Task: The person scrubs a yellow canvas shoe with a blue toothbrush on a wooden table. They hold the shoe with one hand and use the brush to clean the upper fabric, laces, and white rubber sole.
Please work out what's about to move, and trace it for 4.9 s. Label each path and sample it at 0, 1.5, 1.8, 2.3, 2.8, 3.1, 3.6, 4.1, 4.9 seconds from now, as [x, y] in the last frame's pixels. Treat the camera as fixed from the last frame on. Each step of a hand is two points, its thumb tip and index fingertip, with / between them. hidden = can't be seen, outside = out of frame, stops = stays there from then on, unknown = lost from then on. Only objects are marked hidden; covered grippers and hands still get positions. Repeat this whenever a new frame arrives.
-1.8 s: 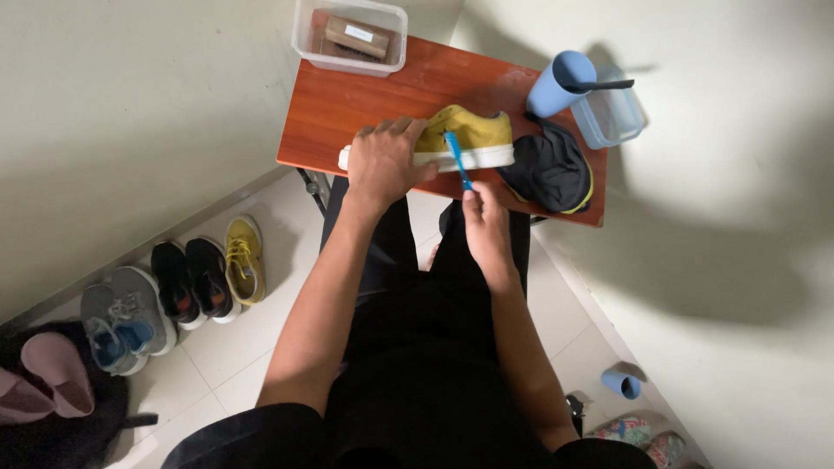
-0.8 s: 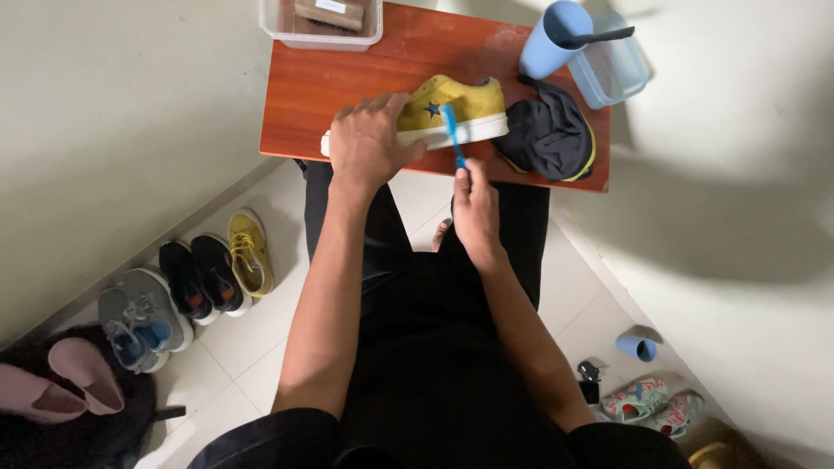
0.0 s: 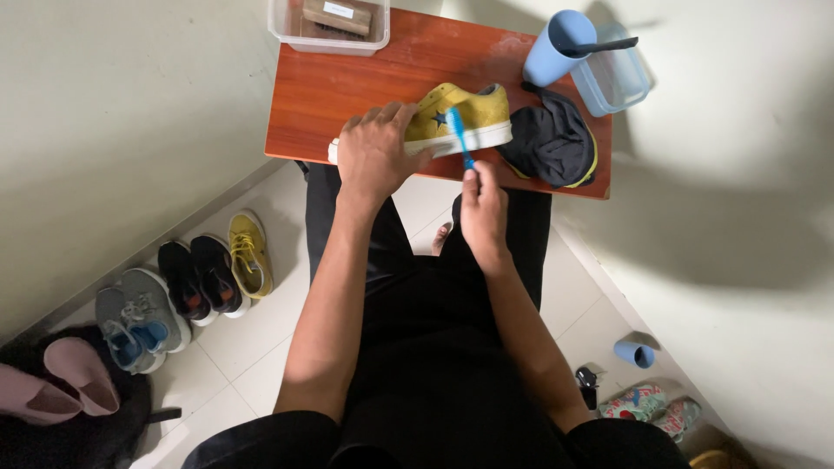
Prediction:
blue toothbrush: [464, 145] [477, 141] [478, 140] [455, 148] [478, 141] [481, 141] [457, 145] [480, 137] [467, 139]
left hand: [427, 154]/[410, 111] [434, 135]/[420, 107] [434, 134]/[420, 107] [435, 136]/[421, 107] [435, 135]/[420, 107] [435, 137]/[421, 107] [437, 139]/[420, 106] [437, 139]/[421, 107] [431, 133]/[414, 96]

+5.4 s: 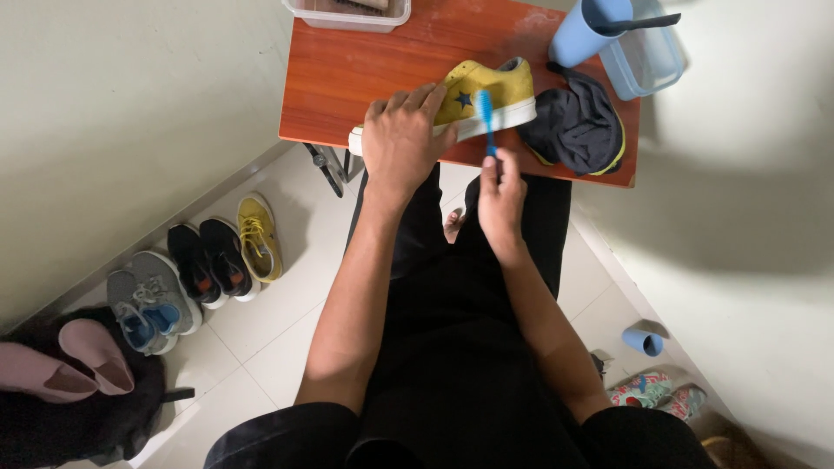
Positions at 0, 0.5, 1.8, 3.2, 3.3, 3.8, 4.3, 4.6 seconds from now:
blue toothbrush: [490, 128] [498, 128] [498, 125] [500, 128] [484, 131] [508, 125] [481, 131] [476, 134]

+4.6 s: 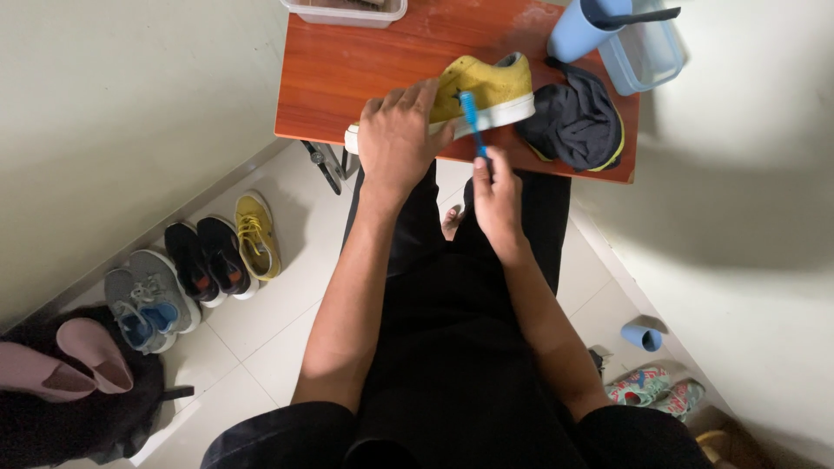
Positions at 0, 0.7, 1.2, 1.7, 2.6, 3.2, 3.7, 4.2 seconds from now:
blue toothbrush: [476, 129] [497, 121] [495, 122] [470, 135] [492, 119] [490, 122] [479, 127] [479, 119]
left hand: [453, 121]/[426, 75] [446, 128]/[424, 76] [443, 126]/[426, 79] [445, 126]/[425, 80] [444, 130]/[426, 81] stops
right hand: [479, 163]/[481, 153] [494, 157]/[498, 148] [492, 159]/[498, 149] [476, 168]/[483, 153] [495, 156]/[498, 146] [495, 156]/[497, 148] [486, 159]/[491, 152] [488, 152]/[490, 137]

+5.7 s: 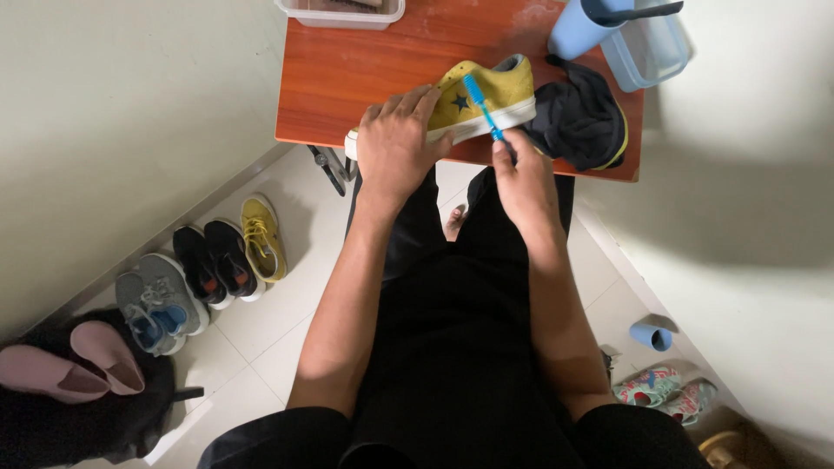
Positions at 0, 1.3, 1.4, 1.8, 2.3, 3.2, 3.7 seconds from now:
blue toothbrush: [489, 115] [480, 119] [474, 123] [475, 120] [473, 127] [478, 129] [480, 131]

